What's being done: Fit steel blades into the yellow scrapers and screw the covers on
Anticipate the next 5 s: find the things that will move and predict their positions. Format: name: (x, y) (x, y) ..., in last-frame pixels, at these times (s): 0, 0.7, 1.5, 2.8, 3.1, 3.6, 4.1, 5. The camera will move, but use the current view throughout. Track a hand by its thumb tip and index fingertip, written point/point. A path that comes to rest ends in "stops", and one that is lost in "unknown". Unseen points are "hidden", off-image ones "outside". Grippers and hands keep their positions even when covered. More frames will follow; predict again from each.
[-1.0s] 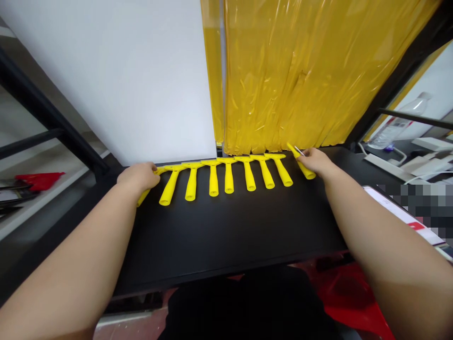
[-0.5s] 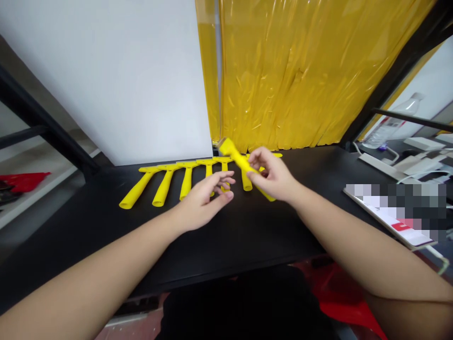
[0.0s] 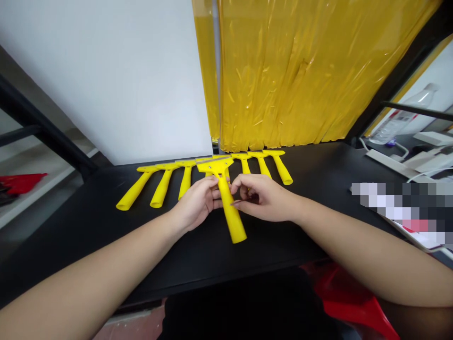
yellow scraper: (227, 199) (235, 221) (233, 219) stops
small screwdriver: (244, 198) (270, 171) (252, 179) (256, 182) (247, 187) (249, 184) (248, 186) (252, 188)
yellow cover plate with steel blade: (215, 161) (258, 225) (257, 218) stops
left hand: (222, 179)/(228, 182) (234, 230)/(241, 215) (234, 225)/(246, 223) stops
right hand: (236, 206)/(236, 198) (269, 174)/(273, 166) (251, 181)/(250, 159) (244, 171)/(251, 179) (245, 172)/(246, 176) (245, 179)/(253, 171) (249, 174)/(252, 170) (254, 152)/(252, 169)

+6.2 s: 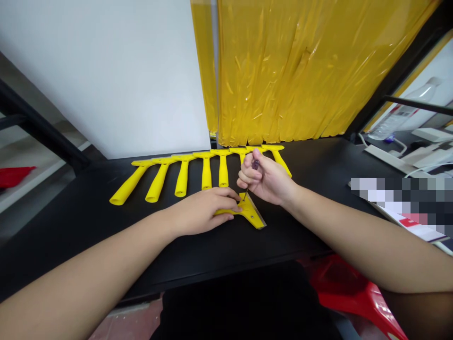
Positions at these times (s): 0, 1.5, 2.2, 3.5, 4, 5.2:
small screwdriver: (251, 178) (248, 182) (251, 183) (258, 194) (258, 199) (264, 192)
right hand: (252, 147)/(251, 165) (249, 153)/(252, 162) (253, 146)/(246, 169) (261, 181)/(262, 188) (259, 197)/(268, 191) (259, 173)/(258, 194)

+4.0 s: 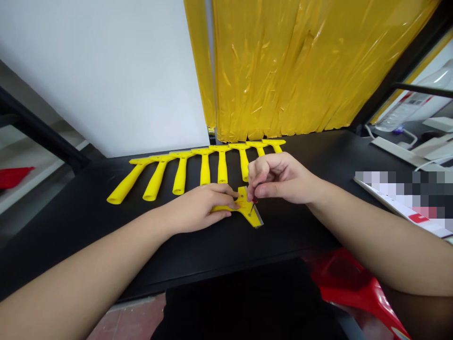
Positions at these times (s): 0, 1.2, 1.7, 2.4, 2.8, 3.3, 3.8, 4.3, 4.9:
small screwdriver: (256, 196) (262, 189) (256, 192) (255, 188) (259, 191) (256, 192) stops
right hand: (256, 195)/(267, 189) (256, 170)/(256, 192) (254, 168)/(251, 198) (255, 167)/(248, 183) (258, 167)/(257, 191) (263, 176)/(255, 194) (263, 183)/(253, 192) (259, 176)/(256, 194) (255, 169)/(257, 189)

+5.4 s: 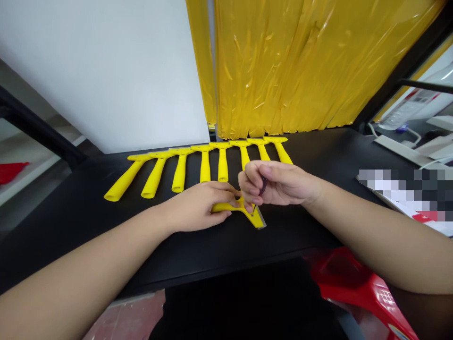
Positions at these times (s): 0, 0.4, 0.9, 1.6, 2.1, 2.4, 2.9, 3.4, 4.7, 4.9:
yellow scraper: (230, 207) (229, 206) (229, 206) (229, 206) (229, 206) (230, 206) (233, 205) (232, 186) (219, 214) (219, 212)
small screwdriver: (260, 190) (260, 187) (265, 189) (264, 191) (264, 189) (254, 191) (267, 159) (266, 161) (267, 186) (263, 191)
left hand: (229, 213)/(242, 213) (229, 213)/(243, 211) (228, 212)/(242, 213) (226, 213)/(244, 212) (228, 212)/(242, 212) (230, 214)/(242, 210) (232, 212)/(240, 209) (228, 193)/(240, 183) (234, 203)/(241, 200) (235, 201)/(240, 199)
right hand: (261, 165)/(265, 187) (260, 165)/(264, 182) (260, 167)/(251, 189) (264, 167)/(250, 196) (262, 166)/(251, 194) (253, 166)/(253, 178) (293, 120)/(270, 147) (263, 177)/(256, 166) (254, 208)/(251, 195) (252, 213)/(251, 199)

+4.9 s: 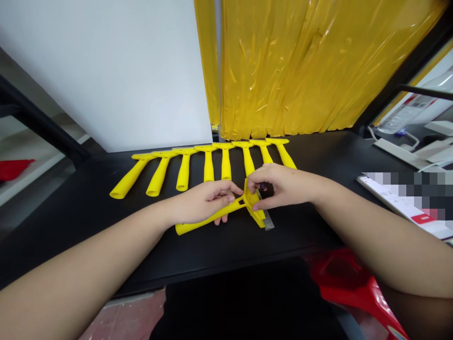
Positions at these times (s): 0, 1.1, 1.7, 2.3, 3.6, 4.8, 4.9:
yellow scraper: (223, 211) (216, 201) (216, 201) (215, 202) (217, 211) (207, 187) (208, 188)
small screwdriver: (266, 190) (269, 186) (303, 211) hidden hidden (297, 176) hidden
yellow cover plate with steel blade: (265, 216) (265, 216) (249, 204) (272, 196) hidden (319, 154) (319, 154)
left hand: (239, 200)/(243, 198) (235, 185)/(231, 183) (234, 189)/(230, 185) (235, 192)/(232, 187) (238, 202)/(237, 198) (215, 166)/(214, 165) (218, 168)/(215, 167)
right hand: (255, 212)/(254, 198) (256, 197)/(260, 194) (241, 208)/(240, 196) (275, 204)/(267, 197) (302, 148)/(303, 147) (260, 193)/(259, 195) (275, 196)/(273, 199)

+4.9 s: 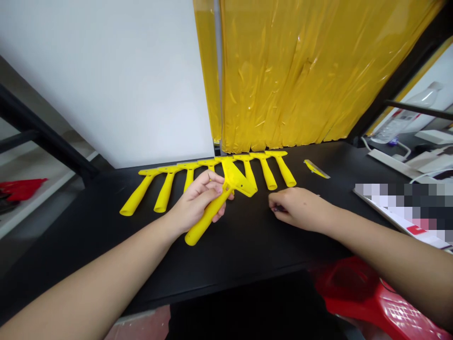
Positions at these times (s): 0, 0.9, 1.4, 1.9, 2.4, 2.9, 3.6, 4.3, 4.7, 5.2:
yellow scraper: (215, 206) (222, 220) (217, 204) (232, 192) (315, 160) (296, 158) (306, 156) (301, 163) (304, 166) hidden
small screwdriver: hidden hidden hidden (240, 201) hidden hidden hidden hidden hidden (323, 159)
left hand: (224, 188)/(222, 186) (238, 202)/(239, 201) (226, 182)/(214, 172) (229, 187)/(213, 167) (242, 215)/(240, 208) (243, 225)/(244, 216) (243, 227)/(244, 219) (241, 227)/(244, 221) (224, 196)/(224, 196) (177, 171)/(173, 167)
right hand: (277, 209)/(276, 212) (300, 166)/(300, 167) (228, 224)/(231, 205) (231, 204)/(234, 190) (299, 159)/(304, 161) (294, 168)/(300, 162) (300, 158)/(308, 150) (297, 161)/(300, 156) (301, 156)/(304, 152) (290, 159)/(289, 158)

